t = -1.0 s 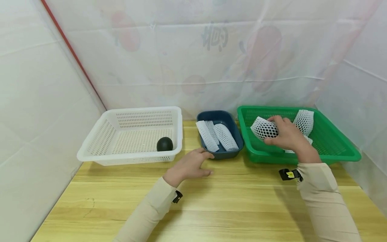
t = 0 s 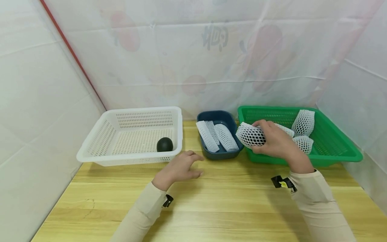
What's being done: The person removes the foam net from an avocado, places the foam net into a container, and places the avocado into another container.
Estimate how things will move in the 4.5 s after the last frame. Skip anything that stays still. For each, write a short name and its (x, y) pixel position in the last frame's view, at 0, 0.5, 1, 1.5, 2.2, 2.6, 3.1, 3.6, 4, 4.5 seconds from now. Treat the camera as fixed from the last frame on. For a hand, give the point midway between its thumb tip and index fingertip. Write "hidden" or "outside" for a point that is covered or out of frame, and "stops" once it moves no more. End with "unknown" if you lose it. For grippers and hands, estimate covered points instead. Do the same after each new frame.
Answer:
dark green avocado: (254, 136) (245, 141) (237, 148) (226, 156) (217, 163) (212, 165) (208, 170) stops
white foam net: (252, 136) (243, 141) (235, 148) (225, 155) (216, 163) (212, 165) (207, 170) stops
left hand: (205, 168) (200, 172) (195, 172) (191, 172) (186, 173) (182, 173) stops
right hand: (257, 137) (247, 143) (240, 150) (229, 157) (220, 165) (215, 168) (210, 172) (210, 172) (211, 169) (213, 167)

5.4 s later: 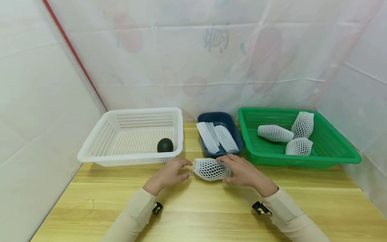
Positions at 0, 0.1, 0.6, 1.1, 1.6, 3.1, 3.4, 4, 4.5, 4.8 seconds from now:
left hand: (193, 171) (195, 170) (198, 167) (201, 169) (200, 173) (202, 173) (201, 169) (204, 166) (209, 170) (208, 170)
right hand: (223, 171) (225, 171) (228, 171) (227, 170) (227, 169) (237, 171) (236, 170) (227, 167) (219, 169) (219, 169)

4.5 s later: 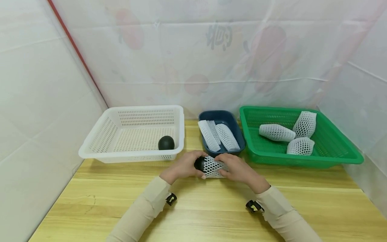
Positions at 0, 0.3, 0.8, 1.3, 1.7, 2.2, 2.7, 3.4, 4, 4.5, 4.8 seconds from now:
dark green avocado: (205, 165) (204, 165) (200, 167) (201, 168) (204, 168) (199, 168) (197, 169) (195, 167) (187, 158) (182, 150) (179, 145)
white foam net: (215, 167) (216, 167) (218, 168) (217, 169) (217, 169) (220, 169) (223, 168) (229, 156) (232, 142) (229, 136) (224, 131)
left hand: (210, 168) (209, 168) (204, 170) (205, 171) (206, 172) (203, 172) (200, 172) (201, 170) (195, 158) (188, 153) (183, 149)
right hand: (220, 168) (220, 168) (223, 167) (222, 166) (218, 168) (222, 167) (227, 165) (232, 149) (234, 134) (233, 126) (231, 121)

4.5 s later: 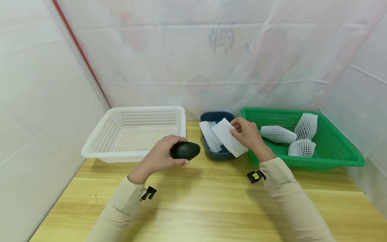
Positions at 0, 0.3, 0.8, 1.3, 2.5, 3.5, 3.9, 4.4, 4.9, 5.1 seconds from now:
dark green avocado: (185, 151) (181, 147) (177, 146) (170, 141) (156, 137) (121, 146) stops
white foam net: (230, 137) (226, 132) (224, 135) stops
left hand: (190, 153) (185, 150) (180, 149) (175, 142) (159, 137) (157, 140) (167, 142) (179, 147) (190, 149) (193, 150)
right hand: (234, 127) (233, 122) (232, 127) (226, 132) (204, 144) (198, 147) (207, 147) (216, 146) (225, 144) (229, 144)

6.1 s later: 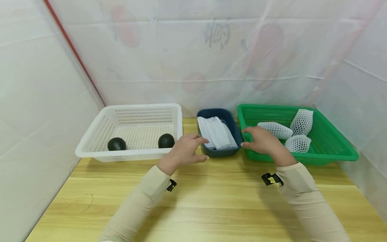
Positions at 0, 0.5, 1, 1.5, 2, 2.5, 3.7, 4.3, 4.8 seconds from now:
left hand: (211, 151) (217, 156) (222, 158) (228, 160) (236, 161) (245, 164) (253, 176) (252, 172) (250, 169)
right hand: (245, 140) (254, 137) (263, 138) (273, 138) (280, 138) (289, 137) unknown

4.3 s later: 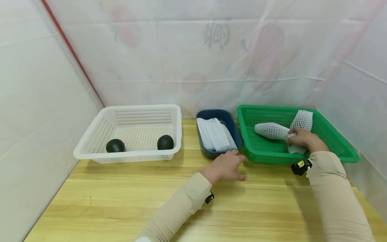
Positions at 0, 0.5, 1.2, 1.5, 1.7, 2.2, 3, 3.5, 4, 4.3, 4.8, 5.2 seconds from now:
avocado in white foam net: (298, 143) (295, 140) (293, 137) (293, 136) (290, 135) (282, 133) (269, 131) (257, 134) (243, 145) (235, 151) (224, 161) (218, 163)
left hand: (252, 173) (250, 170) (240, 166) (235, 164) (232, 164) (225, 164) (213, 165) (209, 166) (205, 167) (201, 168) (197, 171) (193, 172)
right hand: (293, 138) (291, 135) (289, 131) (288, 131) (286, 132) (277, 132) (267, 130) (257, 135) (240, 147) (234, 153) (224, 166) (220, 169)

